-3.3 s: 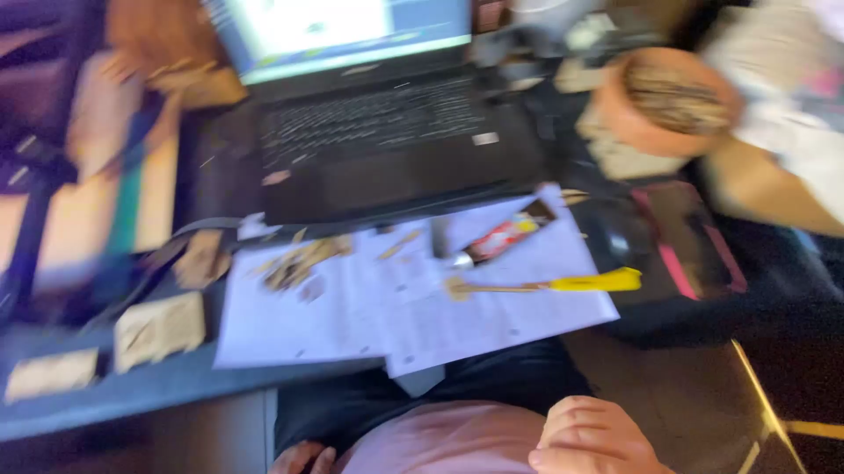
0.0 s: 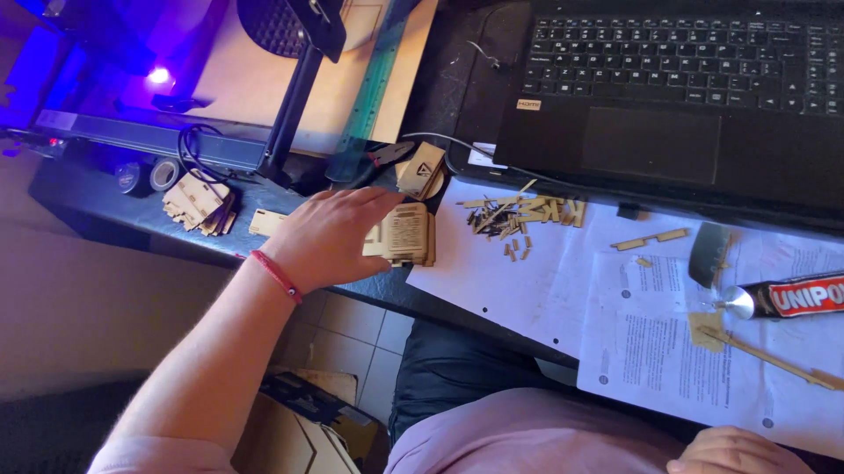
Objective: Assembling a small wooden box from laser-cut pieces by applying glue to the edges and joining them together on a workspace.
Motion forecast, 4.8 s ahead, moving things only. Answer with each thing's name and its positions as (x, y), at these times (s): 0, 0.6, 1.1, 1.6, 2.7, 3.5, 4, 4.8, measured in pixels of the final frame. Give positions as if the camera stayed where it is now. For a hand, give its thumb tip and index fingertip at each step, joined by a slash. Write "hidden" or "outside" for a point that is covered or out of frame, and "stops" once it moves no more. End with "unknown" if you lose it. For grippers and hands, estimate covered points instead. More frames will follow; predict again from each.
slotted rectangular wooden plate: (269, 222) (290, 230) (370, 275) (556, 307) (519, 286) (547, 291) (546, 292) (535, 285)
left hand: (386, 265)/(401, 195) (276, 251)/(288, 217) (337, 297)/(375, 271) (521, 332)/(523, 264) (490, 303)/(497, 258) (522, 301)/(536, 264) (524, 302)/(536, 262) (508, 293)/(523, 256)

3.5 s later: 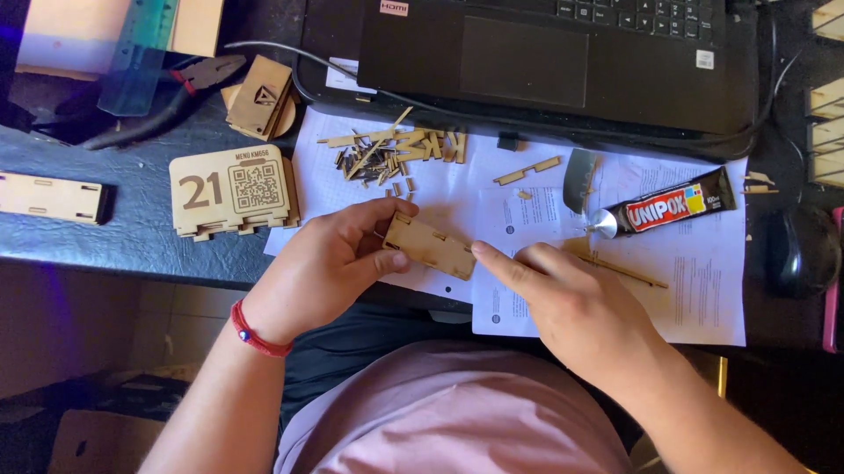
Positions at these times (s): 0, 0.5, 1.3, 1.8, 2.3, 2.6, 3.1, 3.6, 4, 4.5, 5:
slotted rectangular wooden plate: (430, 246) (430, 247) (417, 241) (416, 241) (416, 241) (406, 239) (399, 248) (389, 247) (398, 242) (401, 255) (394, 255)
left hand: (404, 261)/(416, 216) (407, 262)/(415, 213) (387, 254)/(400, 209) (385, 256)/(401, 214) (385, 258)/(403, 214) (377, 254)/(386, 195) (370, 255)/(373, 225) (368, 251)/(371, 237) (366, 259)/(362, 209) (379, 264)/(382, 229) (375, 266)/(378, 232)
right hand: (544, 286)/(480, 250) (538, 281)/(471, 248) (536, 278)/(468, 244) (512, 300)/(448, 267) (515, 299)/(452, 269) (513, 296)/(435, 258) (494, 291)/(429, 267) (477, 284)/(417, 267) (503, 267)/(460, 250) (501, 270)/(448, 265) (476, 292)/(424, 275)

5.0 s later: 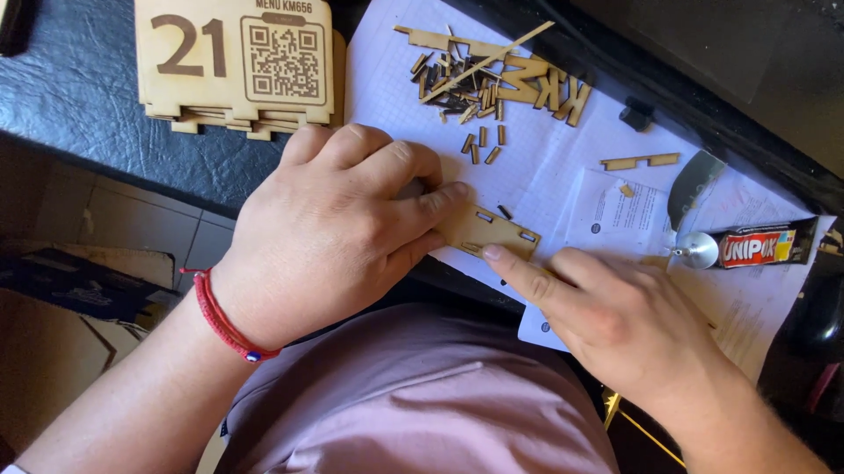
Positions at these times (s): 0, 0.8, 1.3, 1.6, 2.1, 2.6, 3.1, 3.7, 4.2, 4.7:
yellow utility knife: hidden (550, 274) (557, 277) (560, 282) (545, 274) (543, 280) (595, 301) (584, 297) (612, 299) hidden
left hand: (444, 236)/(463, 192) (436, 242)/(454, 197) (435, 238)/(456, 199) (438, 241)/(454, 197) (429, 240)/(452, 187) (429, 245)/(456, 190) (425, 236)/(451, 191) (431, 243)/(459, 190) (428, 232)/(459, 198) (424, 241)/(461, 207)
right hand: (543, 291)/(493, 258) (605, 311)/(497, 263) (612, 309)/(506, 266) (599, 303)/(509, 270) (555, 291)/(496, 260) (590, 319)/(496, 262) (620, 327)/(545, 283) (632, 330)/(534, 281) (625, 320)/(555, 278) (617, 328)/(545, 260)

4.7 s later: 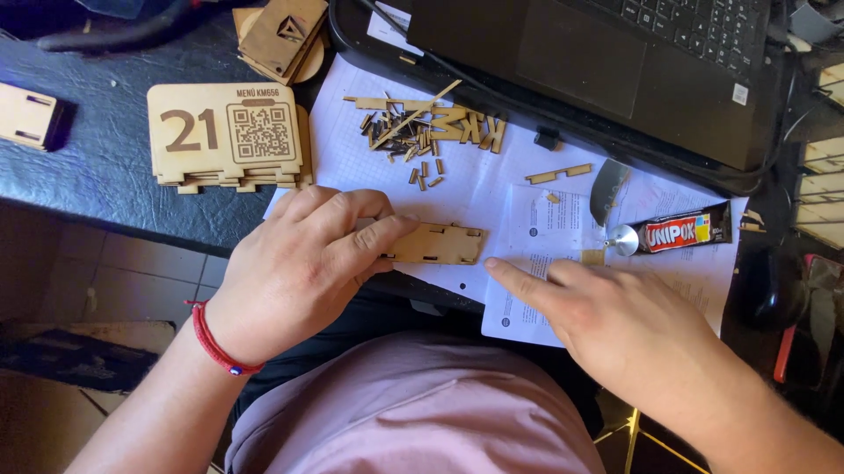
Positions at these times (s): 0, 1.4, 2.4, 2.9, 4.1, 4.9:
slotted rectangular wooden plate: (430, 245) (426, 213) (431, 222) (416, 221) (411, 179) (415, 186)
yellow utility knife: hidden (489, 291) hidden hidden (537, 197) (527, 210)
left hand: (384, 257)/(407, 224) (377, 230)/(388, 189) (386, 231)/(384, 161) (387, 235)/(377, 156) (357, 210)/(329, 137) (366, 215)/(350, 150)
right hand: (563, 315)/(494, 265) (498, 313)/(448, 289) (569, 280)/(521, 230) (490, 250)/(432, 215) (514, 206)/(501, 210) (523, 225)/(517, 190)

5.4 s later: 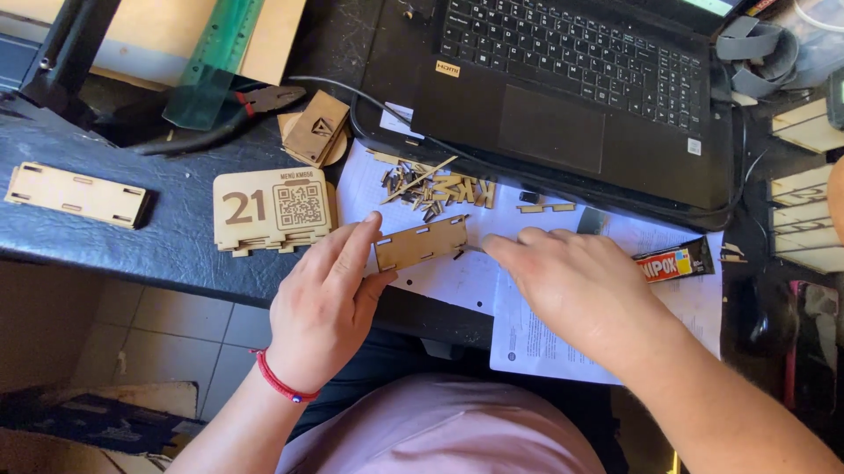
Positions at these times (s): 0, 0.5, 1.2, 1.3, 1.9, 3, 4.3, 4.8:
slotted rectangular wooden plate: (421, 244) (347, 218) (331, 222) (378, 238) (611, 340) (660, 290) (539, 325) (539, 325)
slotted rectangular wooden plate: (76, 195) (76, 195) (76, 195) (76, 195) (76, 195) (76, 195) (87, 190) (225, 224)
yellow utility knife: (477, 249) (503, 240) (471, 236) (552, 238) (689, 411) (683, 424) hidden hidden
left hand: (385, 269)/(371, 219) (321, 260)/(270, 208) (293, 256)/(234, 201) (324, 260)/(281, 207) (468, 307)/(483, 269) (500, 285)/(512, 271) (26, 209)/(67, 156) (163, 243)/(203, 219)
right hand: (532, 273)/(508, 263) (485, 244)/(472, 208) (456, 241)/(438, 227) (529, 246)/(513, 228) (659, 402)/(643, 375) (650, 413)/(645, 391) unknown

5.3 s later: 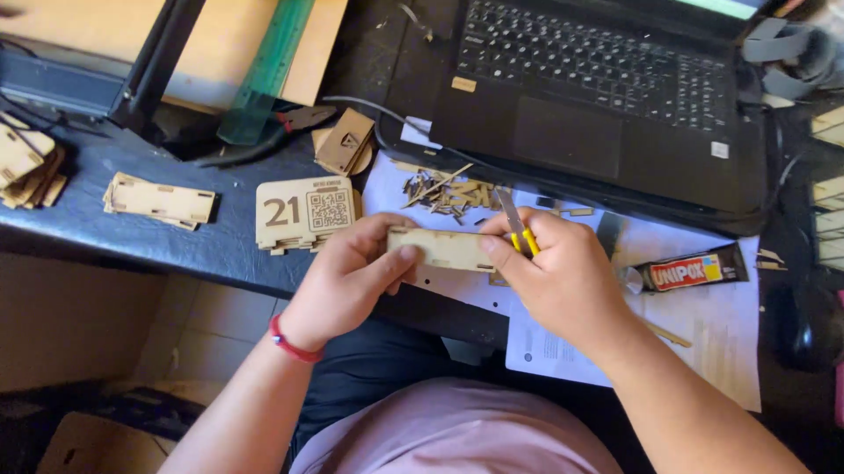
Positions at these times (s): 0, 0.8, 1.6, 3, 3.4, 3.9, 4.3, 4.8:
slotted rectangular wooden plate: (442, 250) (423, 256) stops
yellow utility knife: (522, 238) hidden hidden (495, 261) (483, 276) (478, 275) hidden hidden
left hand: (414, 247)/(424, 234) (450, 325)/(440, 276) (453, 319)/(439, 271) (449, 319)/(436, 270) stops
right hand: (489, 243)/(484, 242) (510, 279)/(452, 251) (500, 278)/(442, 252) (519, 280)/(458, 256) (512, 296)/(446, 275) (504, 293)/(441, 275) (492, 289)/(438, 270) (499, 274)/(442, 249)

